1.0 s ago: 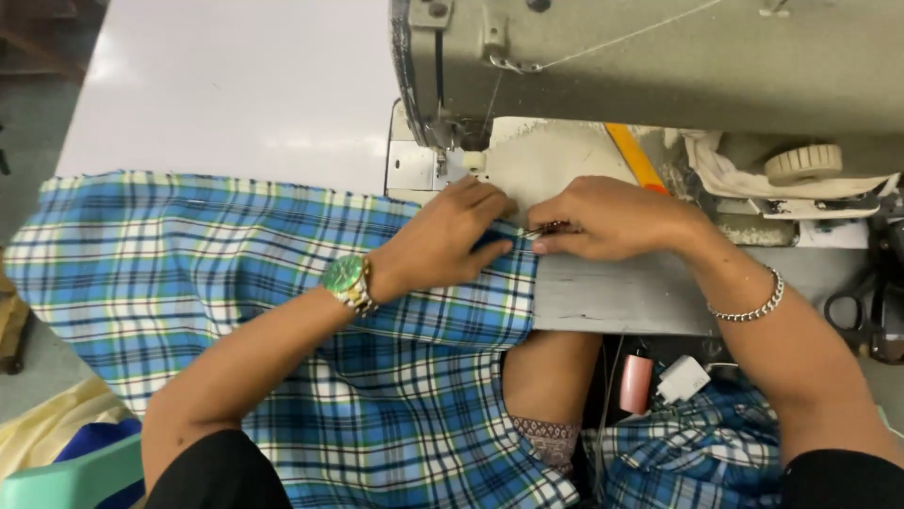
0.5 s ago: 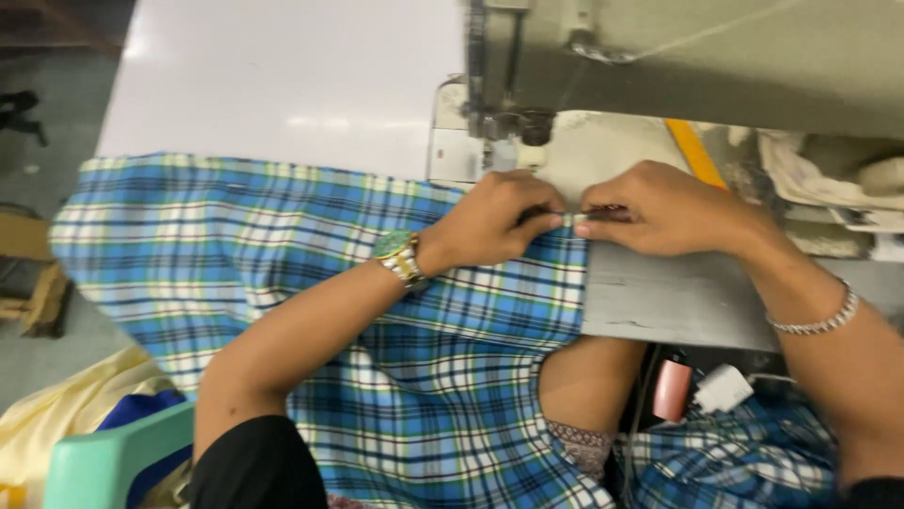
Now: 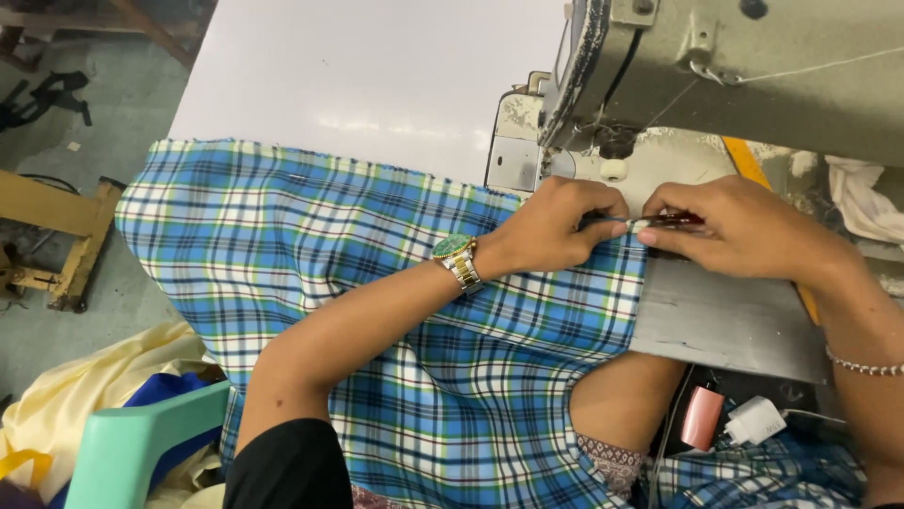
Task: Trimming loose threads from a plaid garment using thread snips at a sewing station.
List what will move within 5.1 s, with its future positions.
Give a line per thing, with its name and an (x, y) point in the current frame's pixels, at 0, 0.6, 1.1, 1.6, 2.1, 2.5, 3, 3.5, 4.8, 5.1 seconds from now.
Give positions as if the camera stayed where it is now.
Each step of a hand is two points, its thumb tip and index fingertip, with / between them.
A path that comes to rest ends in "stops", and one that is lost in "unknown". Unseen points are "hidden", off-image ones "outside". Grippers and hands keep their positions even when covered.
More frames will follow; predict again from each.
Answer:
blue plaid garment: (388, 325) (397, 312) (398, 301) stops
thread snips: (664, 222) (648, 199) stops
left hand: (624, 226)/(614, 234) (618, 219)/(614, 215) (623, 226)/(629, 213) (627, 218)/(629, 208) (623, 213)/(607, 211) (627, 216)/(618, 214) (626, 216)/(621, 211) (627, 216)/(625, 213) (630, 217)/(620, 217) (628, 214)/(618, 217)
right hand: (643, 243)/(649, 229) (636, 218)/(640, 190) (645, 216)/(643, 198) (651, 216)/(644, 197) (657, 213)/(649, 202) (657, 213)/(647, 201) (653, 213)/(646, 203) (648, 214)/(645, 200) (646, 213)/(645, 203) (652, 208)/(648, 199)

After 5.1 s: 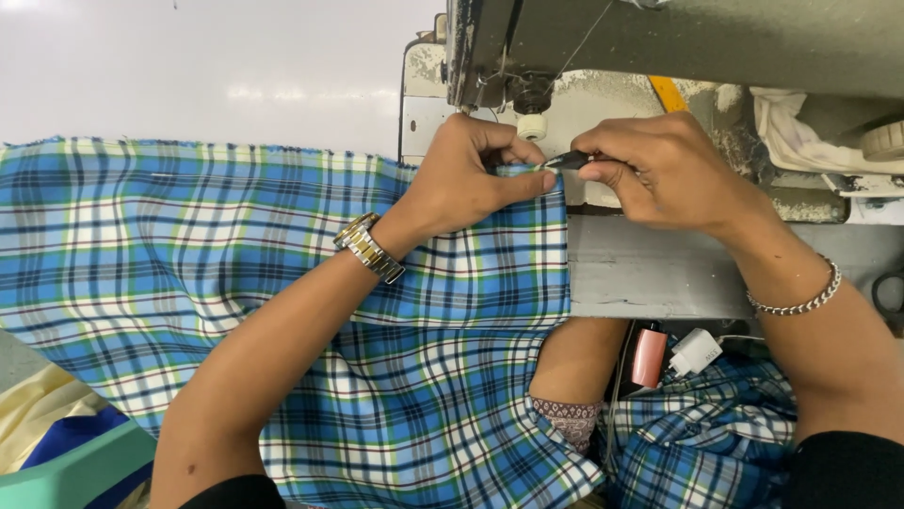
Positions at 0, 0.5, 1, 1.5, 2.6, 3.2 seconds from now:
left hand: (556, 176)/(546, 180) (555, 183)/(550, 170) (555, 188)/(551, 174) (556, 190)/(551, 174) (554, 199)/(546, 185) (552, 197)/(547, 185)
right hand: (582, 164)/(577, 155) (577, 163)/(570, 155) (576, 169)/(568, 162) (578, 167)/(572, 162) (575, 173)/(569, 166) (573, 177)/(565, 168)

